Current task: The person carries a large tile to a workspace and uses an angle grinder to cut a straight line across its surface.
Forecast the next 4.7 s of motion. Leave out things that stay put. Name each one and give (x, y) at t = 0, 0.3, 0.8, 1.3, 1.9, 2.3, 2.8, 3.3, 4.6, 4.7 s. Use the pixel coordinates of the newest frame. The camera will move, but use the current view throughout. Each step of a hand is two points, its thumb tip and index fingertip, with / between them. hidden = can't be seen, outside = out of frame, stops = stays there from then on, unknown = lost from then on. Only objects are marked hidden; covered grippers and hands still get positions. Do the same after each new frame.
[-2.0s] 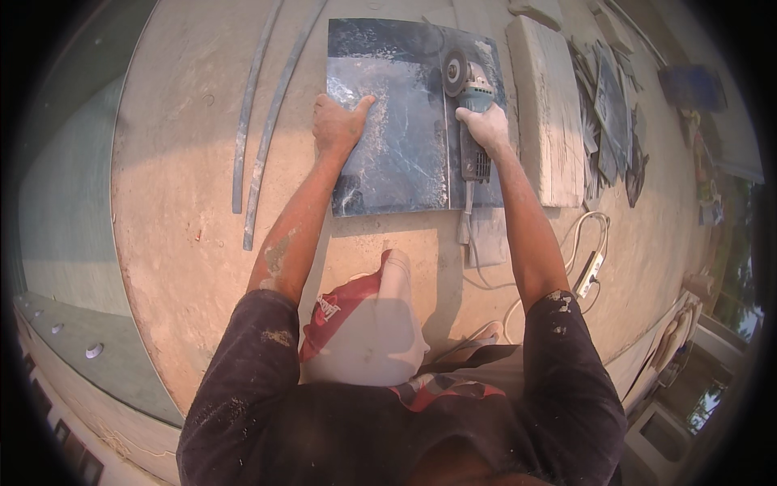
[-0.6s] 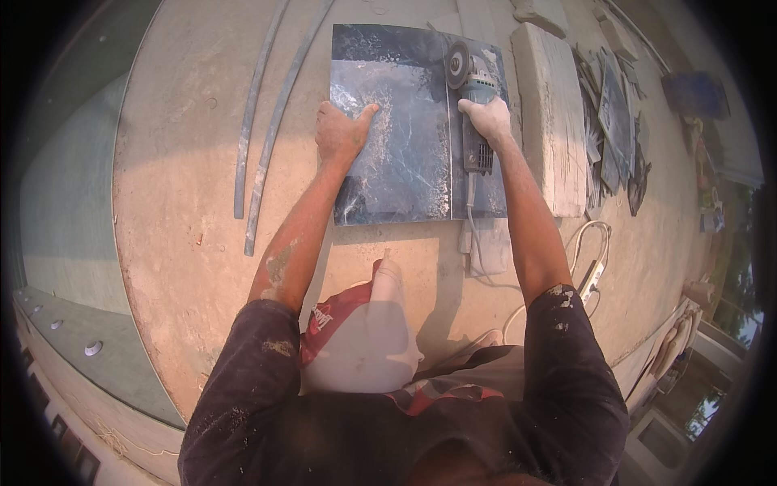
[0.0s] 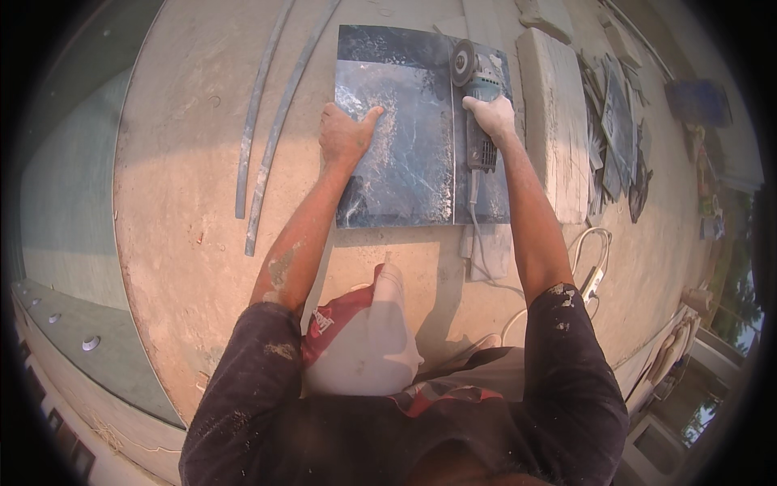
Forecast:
teal and black angle grinder: (478, 98) (480, 96) (481, 90) (481, 85) (480, 80) (481, 75) (478, 70) (477, 67) stops
right hand: (466, 102)/(484, 103) (467, 99)/(485, 102) (470, 95)/(484, 96) (469, 90)/(485, 93) (468, 84)/(484, 84) (469, 79)/(484, 79) (466, 74)/(484, 74) (463, 70)/(485, 66) stops

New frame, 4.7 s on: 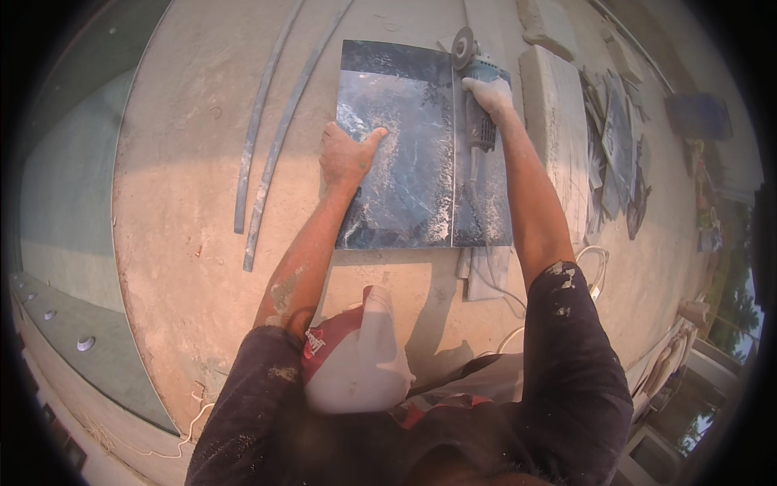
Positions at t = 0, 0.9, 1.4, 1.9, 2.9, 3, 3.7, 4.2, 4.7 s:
teal and black angle grinder: (478, 81) (484, 104) (484, 118) (483, 130) (484, 157) (483, 159) (484, 182) (482, 193) (484, 208)
right hand: (465, 83)/(489, 86) (469, 110)/(488, 114) (471, 125)/(489, 125) (471, 139)/(487, 137) (472, 167)/(487, 157) (472, 170)/(487, 159) (472, 191)/(487, 179) (470, 204)/(487, 192) (472, 219)/(490, 205)

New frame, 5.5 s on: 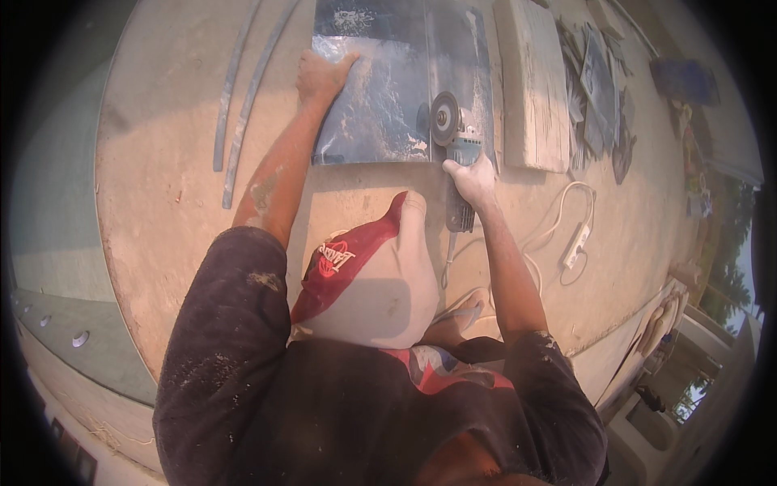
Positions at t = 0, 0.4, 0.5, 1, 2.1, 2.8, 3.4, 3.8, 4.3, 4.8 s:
teal and black angle grinder: (460, 153) (460, 165) (460, 166) (460, 179) (459, 198) (459, 185) (458, 193) (458, 195) (458, 193) (458, 179)
right hand: (448, 163)/(468, 152) (447, 175)/(465, 164) (447, 177)/(465, 166) (447, 190)/(464, 176) (446, 210)/(462, 194) (445, 197)/(465, 187) (444, 202)/(465, 189) (445, 206)/(462, 193) (444, 202)/(463, 189) (445, 191)/(464, 181)

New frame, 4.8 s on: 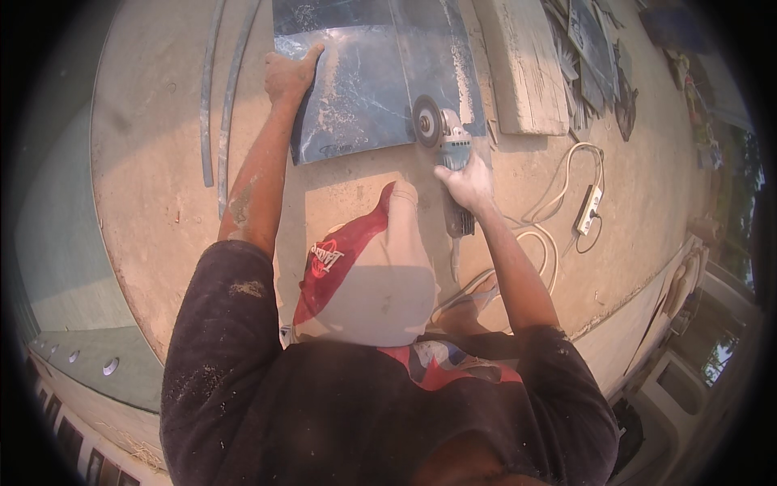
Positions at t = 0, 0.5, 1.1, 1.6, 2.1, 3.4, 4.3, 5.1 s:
teal and black angle grinder: (452, 156) (451, 154) (450, 147) (450, 141) (451, 148) (449, 141) (447, 131) (445, 121)
right hand: (439, 170)/(459, 157) (438, 170)/(460, 156) (438, 162)/(457, 150) (437, 155)/(456, 142) (439, 161)/(457, 149) (436, 154)/(454, 143) (435, 145)/(454, 132) (433, 136)/(452, 122)

